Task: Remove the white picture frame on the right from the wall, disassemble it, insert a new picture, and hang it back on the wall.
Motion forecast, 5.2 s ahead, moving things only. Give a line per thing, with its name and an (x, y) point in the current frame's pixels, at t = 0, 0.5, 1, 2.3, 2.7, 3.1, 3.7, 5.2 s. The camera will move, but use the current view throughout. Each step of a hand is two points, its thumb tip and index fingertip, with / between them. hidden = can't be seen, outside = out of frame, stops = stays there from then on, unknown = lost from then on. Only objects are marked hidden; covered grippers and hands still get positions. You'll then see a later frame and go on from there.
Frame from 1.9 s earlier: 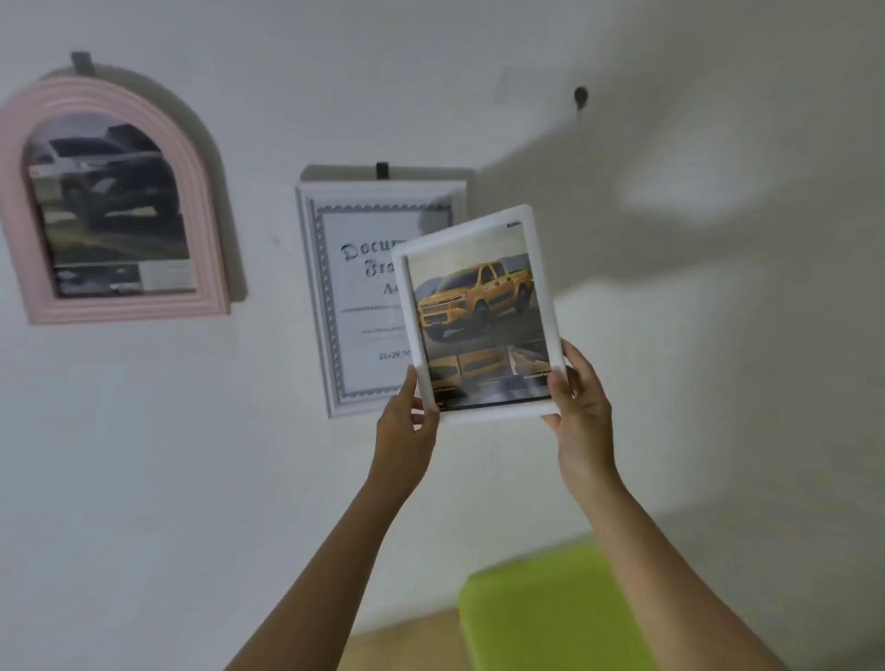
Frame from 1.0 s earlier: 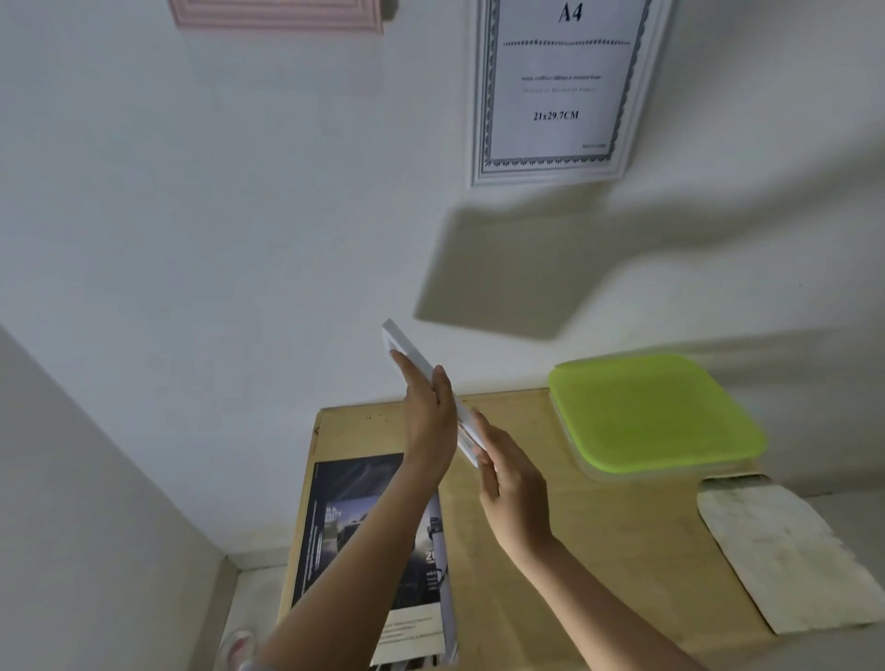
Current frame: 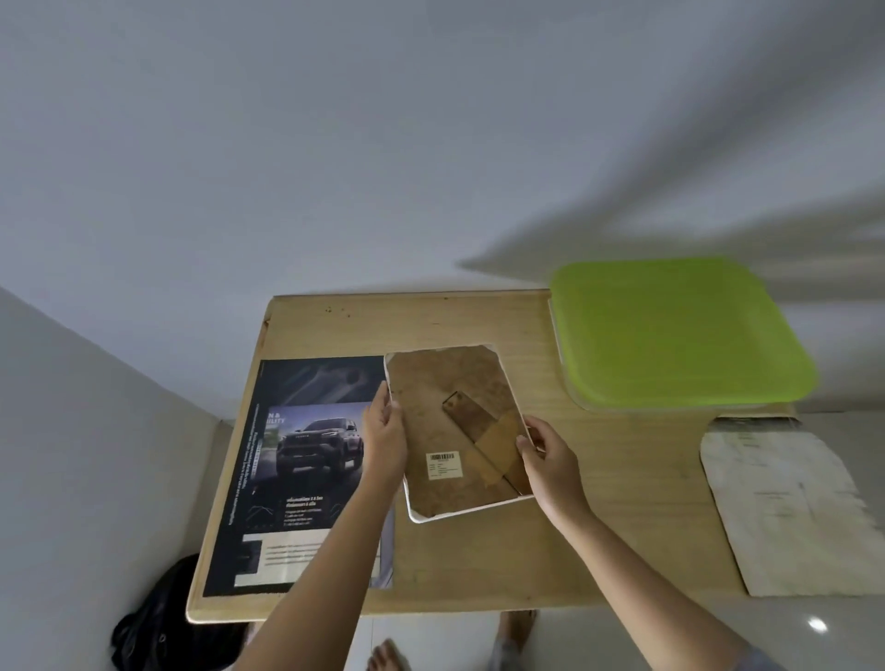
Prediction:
small white picture frame: (459, 432) (465, 440) (472, 438) (461, 443) (463, 443) (464, 443) (448, 459) (452, 481)
brown backing board: (459, 432) (464, 440) (472, 438) (464, 436) (468, 437) (467, 428) (596, 525) (593, 515)
yellow truck picture with safety page on reverse: hidden hidden hidden hidden hidden hidden (449, 455) (453, 474)
left hand: (398, 398)/(409, 375) (424, 424)/(402, 396) (474, 496)/(411, 428) (473, 521)/(397, 433) (471, 523)/(397, 434) (468, 523)/(398, 437) (446, 535)/(396, 457) (440, 561)/(399, 488)
right hand: (522, 438)/(513, 418) (519, 461)/(527, 433) (506, 383)/(511, 359) (512, 443)/(514, 403) (502, 463)/(519, 408) (509, 436)/(518, 380) (645, 563)/(663, 509) (481, 531)/(499, 482)

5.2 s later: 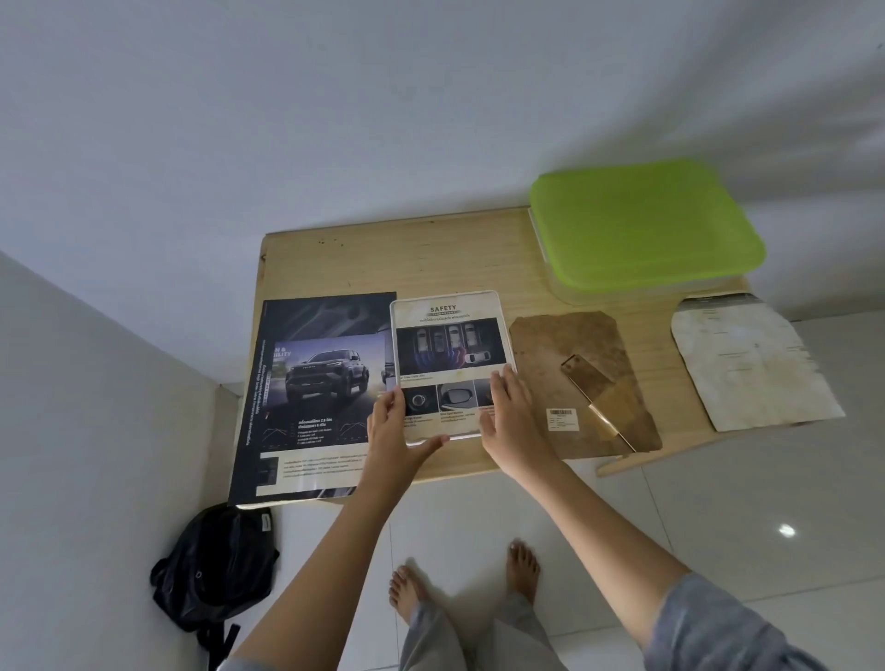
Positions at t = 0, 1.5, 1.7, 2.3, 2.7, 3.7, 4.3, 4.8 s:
yellow truck picture with safety page on reverse: (454, 364) (453, 361) (453, 362) (454, 363) (453, 363) (739, 367) stops
left hand: (449, 433)/(406, 381) (436, 432)/(395, 377) (436, 431)/(395, 376) (434, 433)/(397, 377) (441, 438)/(396, 379) (716, 401)/(696, 357) (727, 396)/(701, 359) (660, 362)/(643, 333)
right hand: (483, 405)/(495, 365) (461, 395)/(467, 371) (465, 389)/(460, 370) (477, 368)/(499, 347) (491, 364)/(499, 331) (810, 380)/(815, 345) (801, 391)/(801, 366) (727, 349)/(725, 330)

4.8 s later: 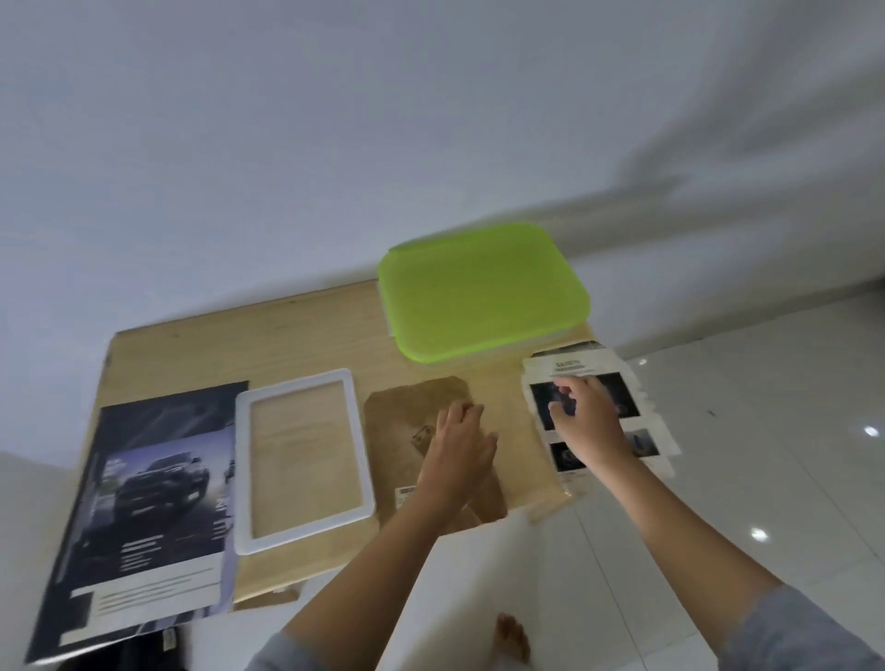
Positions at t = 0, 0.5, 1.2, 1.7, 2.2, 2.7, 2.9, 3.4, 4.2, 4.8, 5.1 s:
dark truck picture with car interior on reverse: (152, 526) (152, 526) (170, 529) (152, 451) (215, 378) (262, 386) (295, 427) (316, 463) (307, 453) stops
left hand: (491, 429)/(479, 400) (137, 528)/(106, 505) (123, 566)/(82, 533) (145, 492)/(176, 454) (178, 406)/(194, 373) (191, 409)/(192, 388) (226, 444)/(225, 424) (273, 480)/(246, 453) (266, 476)/(249, 453) (351, 454)/(345, 424) (444, 488)/(430, 469)
right hand: (556, 406)/(556, 386) (211, 466)/(212, 434) (193, 437)/(175, 439) (238, 379)/(226, 371) (206, 317)/(254, 282) (291, 378)/(317, 346) (325, 424)/(351, 384) (346, 450)/(356, 410) (314, 459)/(319, 423) (426, 443)/(427, 407) (459, 451)/(458, 415)

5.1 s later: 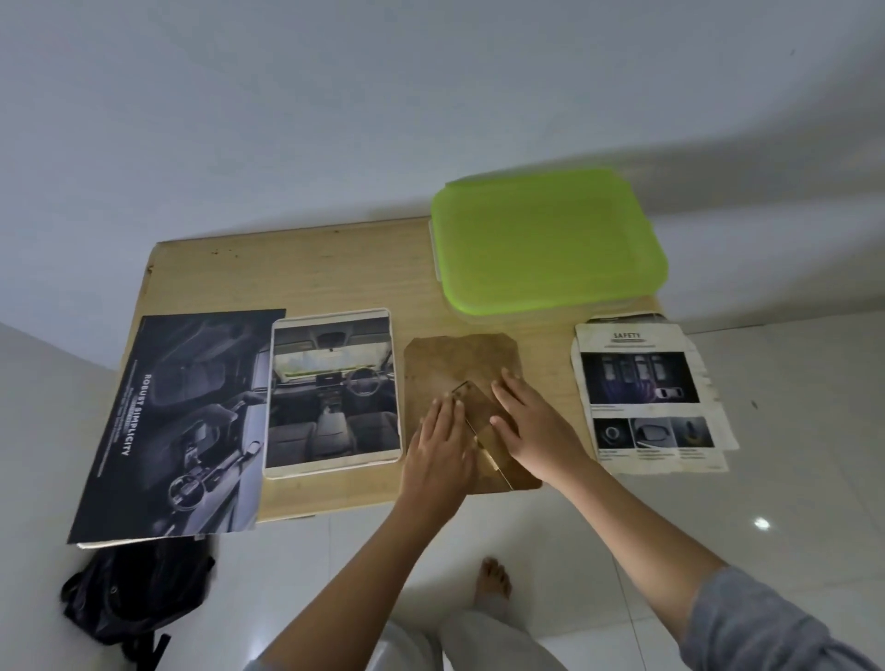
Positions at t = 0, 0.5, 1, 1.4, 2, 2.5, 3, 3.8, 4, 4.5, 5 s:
brown backing board: (470, 411) (485, 421) (491, 424) (459, 415) (334, 403) (330, 398) (332, 392) stops
left hand: (470, 448)/(457, 426) (467, 431)/(432, 396) (466, 423)/(432, 388) (422, 397)/(387, 362) (290, 393)/(263, 369) (301, 404)/(272, 373) stops
right hand: (491, 413)/(494, 375) (509, 423)/(527, 379) (511, 425)/(548, 377) (487, 413)/(526, 365) (360, 386)/(392, 347) (363, 391)/(388, 356) (361, 391)/(382, 355) (358, 391)/(381, 354) (345, 374)/(371, 334) (325, 376)/(351, 332) (325, 380)/(349, 333)

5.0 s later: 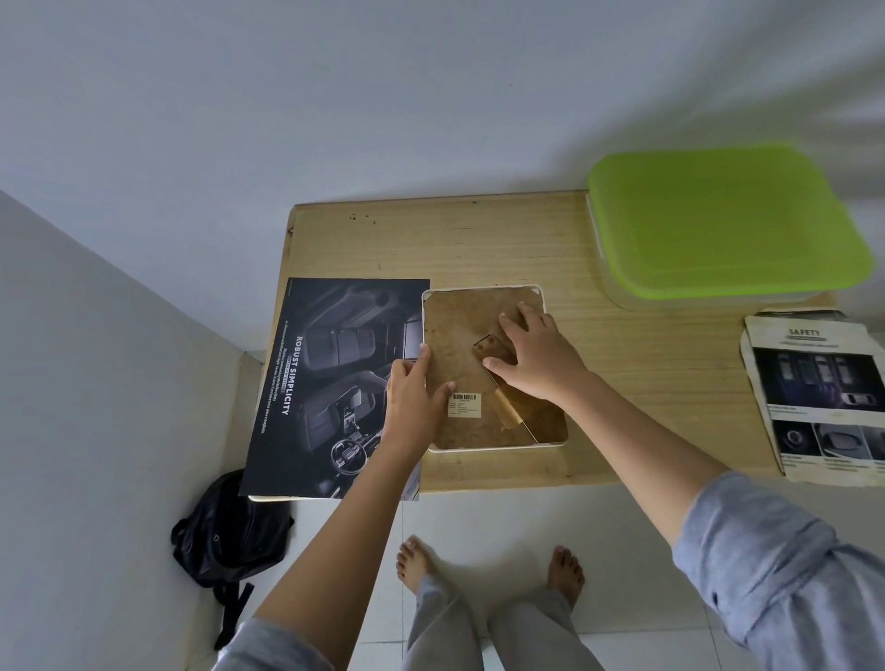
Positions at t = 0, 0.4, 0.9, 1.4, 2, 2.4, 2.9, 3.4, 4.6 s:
small white picture frame: (491, 367) (491, 368) (491, 366) (491, 368) (491, 367) (489, 364) (490, 358) (502, 265) (419, 279)
brown backing board: (491, 367) (491, 368) (491, 366) (491, 368) (491, 367) (489, 364) (490, 358) (496, 267) hidden
left hand: (454, 377)/(423, 340) (479, 418)/(428, 365) (477, 417)/(425, 362) (464, 422)/(427, 365) (459, 425)/(427, 372) (459, 423)/(424, 372) (464, 422)/(429, 377) (479, 305)/(470, 280) (345, 258)/(328, 225)
right hand: (486, 355)/(505, 308) (517, 415)/(551, 342) (520, 422)/(549, 343) (519, 423)/(550, 342) (525, 418)/(554, 348) (521, 418)/(534, 375) (529, 399)/(548, 346) (538, 300)/(554, 235) (505, 307)/(506, 268)

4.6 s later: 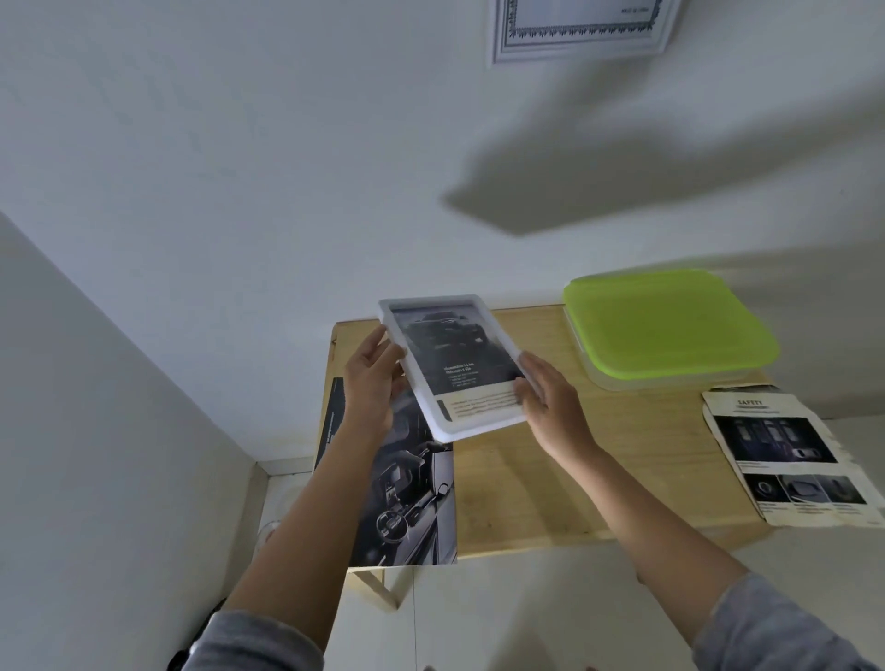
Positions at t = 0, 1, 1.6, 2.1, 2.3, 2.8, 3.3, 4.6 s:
small white picture frame: (456, 364) (645, 150) outside outside outside outside outside outside
dark truck picture with car interior on reverse: (456, 364) (645, 150) outside outside outside outside outside outside
left hand: (405, 350)/(390, 330) (577, 146)/(563, 109) outside outside outside outside outside outside
right hand: (520, 381)/(516, 354) (708, 171)/(714, 138) outside outside outside outside outside outside

